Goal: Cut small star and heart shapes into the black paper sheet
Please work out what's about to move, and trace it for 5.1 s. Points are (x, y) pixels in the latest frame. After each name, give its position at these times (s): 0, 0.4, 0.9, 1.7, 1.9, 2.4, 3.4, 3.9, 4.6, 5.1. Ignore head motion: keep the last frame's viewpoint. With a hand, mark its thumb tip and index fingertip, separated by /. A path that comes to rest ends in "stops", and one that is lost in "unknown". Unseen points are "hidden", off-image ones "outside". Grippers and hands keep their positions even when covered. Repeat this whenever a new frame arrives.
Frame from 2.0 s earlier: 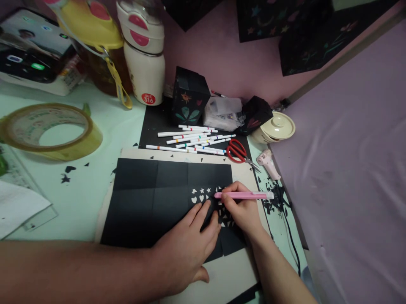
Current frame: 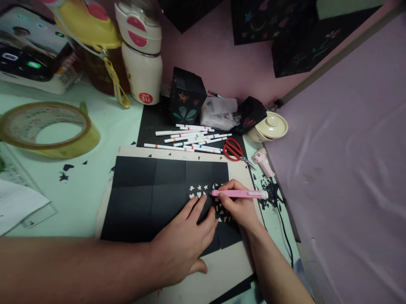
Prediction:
pink pen-style craft knife: (239, 193) (239, 194) (239, 195) (239, 196) (239, 196) (240, 199) (240, 199) (244, 195) (239, 210) (238, 209)
right hand: (220, 193)/(221, 194) (220, 194)/(221, 194) (219, 195)/(222, 196) (219, 194)/(221, 195) (219, 195)/(221, 197) (219, 195)/(221, 197) (220, 197)/(222, 198) (224, 192)/(227, 198) (221, 198)/(220, 203) (221, 198)/(221, 204)

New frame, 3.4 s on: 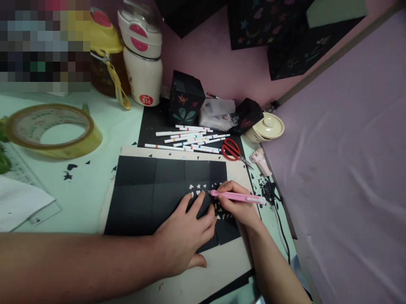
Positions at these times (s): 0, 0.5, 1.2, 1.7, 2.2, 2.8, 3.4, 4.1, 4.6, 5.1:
pink pen-style craft knife: (238, 197) (242, 193) (236, 207) (236, 207) (237, 206) (235, 204) (234, 207) (235, 204) stops
left hand: (211, 263)/(215, 220) (211, 264)/(216, 220) (208, 270)/(217, 218) stops

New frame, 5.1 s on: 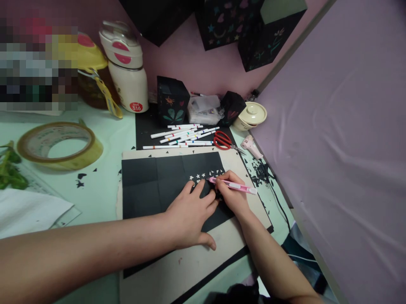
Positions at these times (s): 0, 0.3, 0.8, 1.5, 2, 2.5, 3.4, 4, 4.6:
pink pen-style craft knife: (233, 185) (234, 185) (224, 180) (238, 171) (235, 182) (233, 184) (235, 184) (233, 182) (192, 176)
right hand: (218, 181)/(218, 184) (219, 178)/(219, 182) (209, 177)/(209, 169) (231, 163)/(234, 158) (221, 180)/(217, 177) (218, 183)/(219, 183) (219, 182)/(220, 182) (220, 175)/(220, 175) (162, 138)/(143, 124)

